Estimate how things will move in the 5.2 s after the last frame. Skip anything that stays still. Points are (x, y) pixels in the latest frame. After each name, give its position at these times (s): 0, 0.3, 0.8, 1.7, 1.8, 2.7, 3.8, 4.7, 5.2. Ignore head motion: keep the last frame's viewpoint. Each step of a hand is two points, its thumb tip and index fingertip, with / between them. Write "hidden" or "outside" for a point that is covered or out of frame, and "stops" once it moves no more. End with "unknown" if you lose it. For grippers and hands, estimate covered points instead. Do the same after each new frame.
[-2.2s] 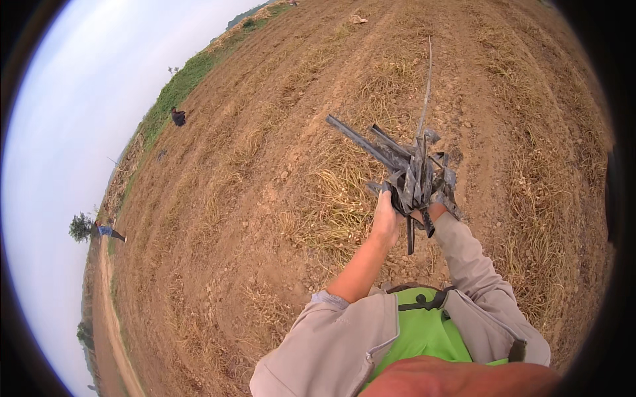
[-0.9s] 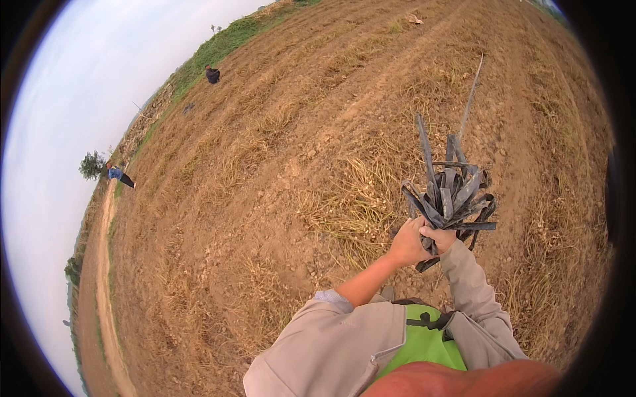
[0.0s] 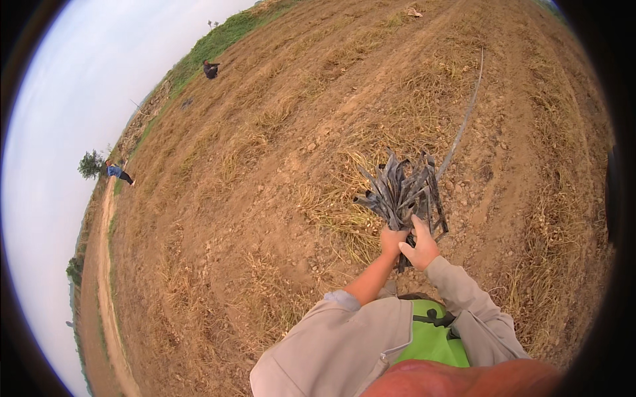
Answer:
bundle of black drip irrigation tape: (400, 203) (386, 201) (386, 201) (385, 202) (386, 202) (386, 204) (399, 201) (399, 199) (403, 198)
left hand: (406, 227)/(401, 227) (390, 222)/(386, 228) (395, 222)/(384, 233) (393, 225)/(387, 231) (394, 225)/(387, 231) (396, 223)/(389, 233) (405, 226)/(400, 223) (404, 239)/(402, 227) (405, 231)/(399, 211)
right hand: (402, 242)/(413, 218) (438, 256)/(446, 234) (438, 259)/(455, 240) (432, 264)/(447, 243) (432, 264)/(448, 242) (435, 265)/(449, 244) (423, 248)/(447, 217) (407, 207)/(406, 192) (415, 207)/(414, 193)

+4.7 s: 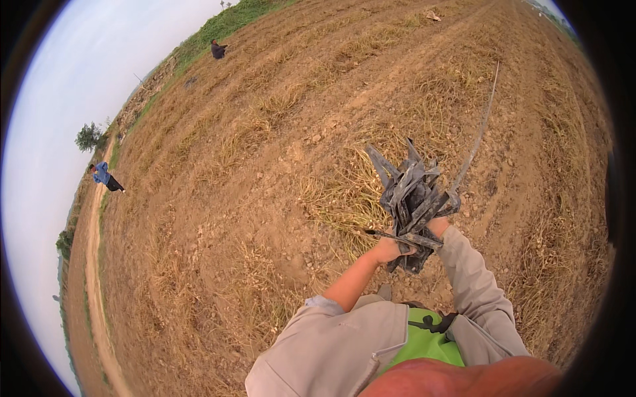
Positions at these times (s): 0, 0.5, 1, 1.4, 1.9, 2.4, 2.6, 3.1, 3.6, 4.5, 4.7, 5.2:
bundle of black drip irrigation tape: (412, 208) (417, 209) (433, 209) (427, 212) (424, 200) (418, 199) (413, 198) (445, 203) (441, 209) (438, 218) (433, 220) (429, 227)
left hand: (414, 250)/(413, 238) (418, 245)/(414, 223) (427, 247)/(425, 216) (420, 237)/(411, 213) (424, 225)/(414, 215) (426, 229)/(411, 209) (419, 221)/(404, 204) (434, 238)/(427, 212) (416, 224)/(419, 218) (413, 222)/(414, 227) (403, 216)/(412, 220) (410, 215)/(406, 201)
right hand: (419, 217)/(419, 202) (426, 219)/(427, 203) (438, 219)/(441, 204) (446, 223)/(447, 210) (420, 230)/(447, 205) (427, 221)/(437, 201) (419, 234)/(420, 208) (426, 231)/(431, 218) (425, 237)/(434, 223) (425, 241)/(432, 229) (422, 246)/(427, 230) (417, 251)/(415, 236)

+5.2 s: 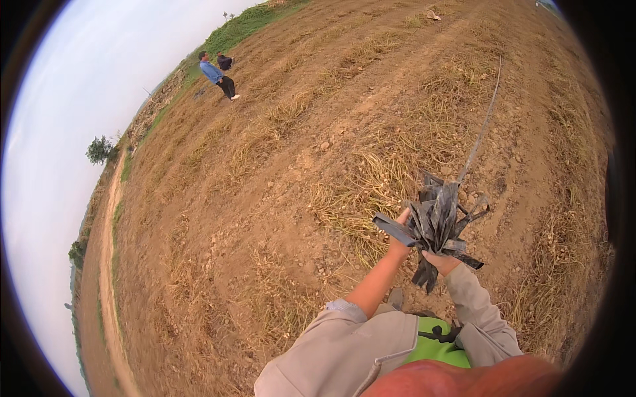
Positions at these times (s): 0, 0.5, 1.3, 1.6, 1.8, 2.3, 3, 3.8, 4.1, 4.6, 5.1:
bundle of black drip irrigation tape: (434, 228) (434, 227) (448, 218) (454, 216) (455, 219) (444, 212) (468, 218) (470, 292) (472, 296) (497, 289) (409, 311)
left hand: (415, 217)/(411, 203) (422, 230)/(429, 223) (429, 219)/(436, 219) (439, 234)/(443, 222) (443, 256)/(442, 227) (435, 238)/(428, 229) (435, 248)/(439, 229) (462, 218)/(461, 212) (454, 292)/(446, 287) (420, 320)/(410, 320) (383, 271)/(376, 268)
right hand: (423, 252)/(421, 238) (422, 254)/(419, 243) (434, 245)/(438, 226) (441, 238)/(460, 220) (445, 234)/(456, 226) (425, 236)/(442, 221) (461, 237)/(465, 230) (488, 305)/(494, 287) (486, 309)/(497, 302) (504, 300)/(507, 302) (431, 321)/(436, 308)

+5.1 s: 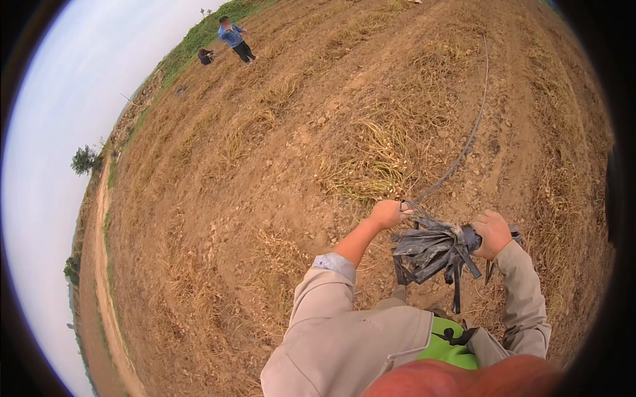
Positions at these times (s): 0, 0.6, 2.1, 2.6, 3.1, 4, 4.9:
bundle of black drip irrigation tape: (447, 246) (469, 209) (443, 261) (485, 200) (456, 242) (464, 250) (479, 202)
left hand: (412, 213)/(404, 214) (431, 245)/(419, 248) (422, 204)/(412, 195) (426, 237)/(420, 241) (433, 202)/(417, 193) (432, 202)/(420, 197) (439, 229)/(428, 228)
right hand: (473, 249)/(476, 233) (479, 223)/(488, 221) (457, 253)/(458, 248) (489, 219)/(495, 213) (467, 244)/(470, 239) (474, 242)/(477, 242) (493, 222)/(499, 215)

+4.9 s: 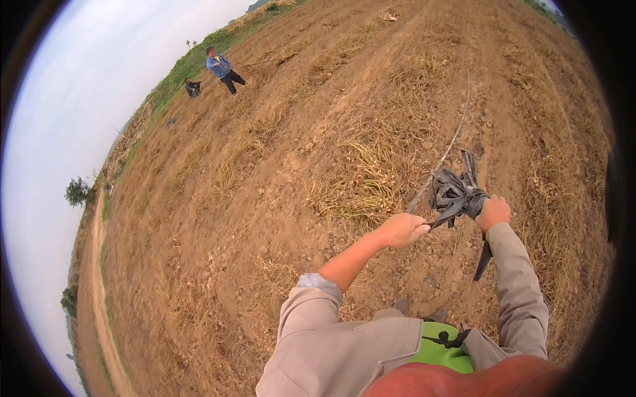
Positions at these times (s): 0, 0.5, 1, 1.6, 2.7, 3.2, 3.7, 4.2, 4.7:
bundle of black drip irrigation tape: (465, 198) (444, 261) (469, 201) (480, 182) (443, 250) (479, 179) (462, 215) (441, 242) (459, 199)
left hand: (430, 229)/(420, 230) (424, 211)/(414, 203) (427, 235)/(423, 234) (443, 225)/(433, 233) (426, 208)/(410, 199) (433, 243)/(430, 247) (435, 209)/(425, 205) (427, 234)/(425, 231) (435, 222)/(424, 218)
right hand: (482, 216)/(487, 209) (467, 250)/(464, 244) (481, 209)/(478, 202) (485, 198)/(489, 197) (470, 238)/(465, 232) (484, 193)/(483, 189) (480, 223)/(483, 219) (468, 240)/(464, 231) (482, 210)/(484, 205)

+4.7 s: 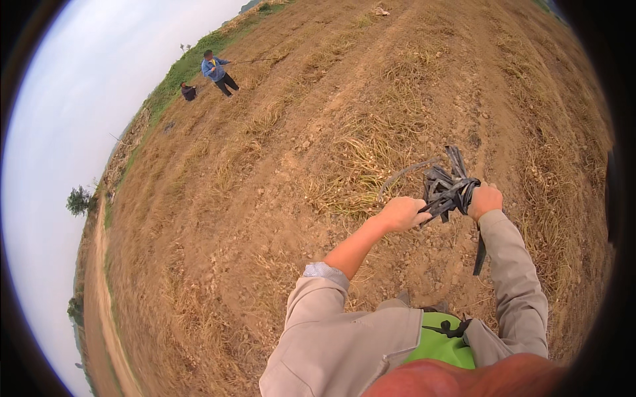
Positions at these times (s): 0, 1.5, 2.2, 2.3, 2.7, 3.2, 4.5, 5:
bundle of black drip irrigation tape: (453, 192) (422, 212) (439, 180) (437, 177) (417, 194) (414, 246) (416, 204) (418, 203)
left hand: (429, 216)/(418, 212) (399, 225)/(403, 219) (403, 215)/(405, 210) (404, 223)/(409, 216) (393, 228)/(397, 220) (384, 203)/(382, 198) (410, 210)/(409, 202) (407, 222)/(405, 217)
right hand: (477, 202)/(479, 197) (442, 221)/(440, 210) (458, 196)/(465, 191) (448, 193)/(457, 188) (432, 196)/(427, 188) (440, 230)/(434, 227) (436, 217)/(439, 212) (433, 219)/(443, 200)

